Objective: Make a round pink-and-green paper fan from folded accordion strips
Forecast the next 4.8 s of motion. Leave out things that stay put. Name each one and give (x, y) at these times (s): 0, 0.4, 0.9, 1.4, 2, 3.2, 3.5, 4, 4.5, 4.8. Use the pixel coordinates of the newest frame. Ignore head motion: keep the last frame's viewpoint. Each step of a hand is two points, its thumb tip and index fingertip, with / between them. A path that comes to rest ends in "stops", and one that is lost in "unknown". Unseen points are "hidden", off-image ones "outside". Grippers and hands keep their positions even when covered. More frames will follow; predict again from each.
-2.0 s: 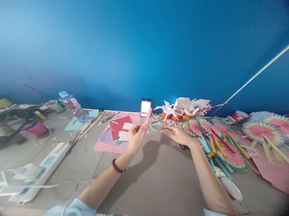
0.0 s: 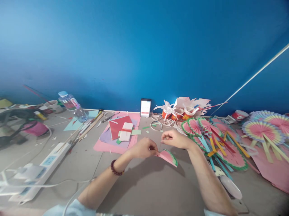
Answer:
pink-and-green pleated paper fan: (161, 155) (155, 142) (152, 133) (153, 131) (153, 130) (153, 130) (153, 130) (156, 132) (164, 161) (159, 151)
left hand: (159, 153)/(158, 158) (155, 142)/(152, 147) (153, 132)/(152, 135) (152, 131)/(150, 136) (153, 131)/(153, 129) (153, 131)/(150, 131) (153, 130)/(151, 130) (154, 132)/(153, 134) (162, 159)/(162, 160) (156, 150)/(157, 152)
right hand: (161, 142)/(164, 143) (159, 139)/(160, 142) (161, 138)/(160, 141) (161, 139)/(160, 142) (162, 138)/(161, 141) (162, 138)/(163, 141) (161, 137)/(162, 141) (160, 134)/(160, 134) (161, 145)/(162, 144) (159, 141)/(162, 144)

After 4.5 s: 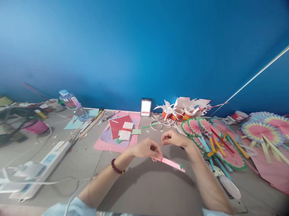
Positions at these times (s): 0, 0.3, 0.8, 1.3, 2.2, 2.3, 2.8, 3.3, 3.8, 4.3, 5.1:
pink-and-green pleated paper fan: (164, 160) (159, 150) (155, 136) (152, 131) (155, 131) (155, 131) (152, 129) (157, 132) (163, 160) (158, 145) (153, 132)
left hand: (162, 158)/(162, 159) (157, 150)/(157, 152) (153, 137)/(155, 139) (153, 130)/(150, 131) (155, 131)/(153, 132) (155, 131)/(153, 132) (152, 129)/(150, 130) (154, 132)/(153, 133) (162, 159)/(161, 159) (156, 147)/(157, 147) (154, 131)/(152, 133)
right hand: (161, 144)/(163, 144) (159, 141)/(162, 143) (160, 138)/(161, 141) (162, 137)/(162, 139) (158, 142)/(159, 147) (157, 142)/(157, 146) (163, 138)/(164, 141) (163, 135)/(163, 136) (163, 146)/(164, 146) (160, 142)/(161, 145) (161, 137)/(160, 139)

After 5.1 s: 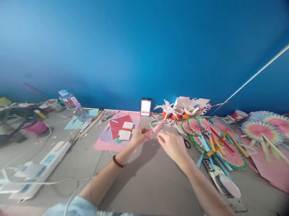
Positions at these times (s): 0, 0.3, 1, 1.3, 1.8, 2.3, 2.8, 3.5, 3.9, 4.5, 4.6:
pink-and-green pleated paper fan: (153, 132) (152, 130) (153, 128) (160, 140) (160, 152) (156, 143) (153, 131) (153, 129) (158, 135) (160, 150) (160, 149)
left hand: (154, 131)/(151, 133) (153, 130)/(151, 131) (152, 128)/(152, 131) (157, 139)/(157, 141) (157, 152)/(156, 153) (156, 142)/(155, 144) (153, 131)/(151, 133) (153, 130)/(152, 132) (156, 137)/(156, 138) (158, 150)/(158, 147) (157, 149)/(157, 147)
right hand: (160, 137)/(159, 139) (162, 136)/(160, 138) (160, 133)/(161, 135) (160, 136)/(160, 136) (158, 142)/(159, 143) (160, 140)/(160, 143) (162, 137)/(161, 140) (162, 135)/(163, 137) (162, 133)/(161, 131) (161, 140)/(161, 142) (161, 139)/(161, 142)

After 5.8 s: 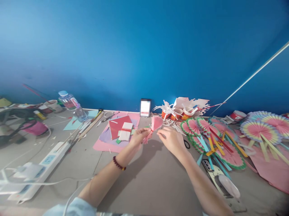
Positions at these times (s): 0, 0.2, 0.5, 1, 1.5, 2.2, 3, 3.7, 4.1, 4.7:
pink-and-green pleated paper fan: (153, 130) (154, 131) (154, 129) (161, 146) (155, 143) (152, 128) (154, 128) (150, 126) (150, 127) (152, 128)
left hand: (152, 131)/(151, 132) (153, 131)/(152, 133) (153, 131)/(152, 133) (159, 146)/(158, 146) (157, 144)/(156, 144) (150, 129)/(150, 129) (153, 129)/(152, 131) stops
right hand: (160, 133)/(159, 136) (160, 133)/(158, 135) (158, 131)/(158, 132) (159, 140)/(160, 143) (158, 140)/(158, 143) (157, 130)/(155, 131) (155, 130)/(155, 130) (161, 125)/(158, 127) (158, 130)/(156, 129) (157, 132)/(157, 134)

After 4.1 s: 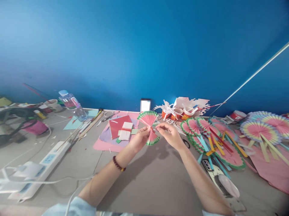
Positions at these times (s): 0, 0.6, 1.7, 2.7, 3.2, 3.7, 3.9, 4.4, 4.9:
pink-and-green pleated paper fan: (150, 127) (152, 127) (156, 131) (157, 133) (156, 129) stops
left hand: (151, 128)/(152, 131) (152, 129)/(152, 131) (154, 132)/(153, 134) (156, 135)/(154, 135) (154, 131)/(154, 130) stops
right hand: (158, 129)/(156, 128) (157, 132)/(157, 134) (162, 138)/(162, 139) (159, 139)/(159, 140) (161, 139)/(161, 139) (159, 136)/(156, 135) (159, 131)/(156, 132) (160, 133)/(160, 134) (158, 133)/(158, 134)

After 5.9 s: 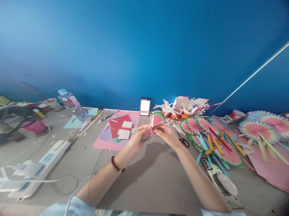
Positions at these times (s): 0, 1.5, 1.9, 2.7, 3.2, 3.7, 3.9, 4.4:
pink-and-green pleated paper fan: (152, 127) (151, 142) stops
left hand: (151, 127)/(150, 128) (149, 142)/(152, 142) (150, 146)/(153, 146) (151, 143)/(151, 145) (150, 142)/(151, 143) stops
right hand: (154, 130)/(153, 130) (150, 141)/(152, 144) (152, 142)/(153, 146) (157, 142)/(155, 140) (152, 145)/(150, 143) (152, 141)/(151, 142) stops

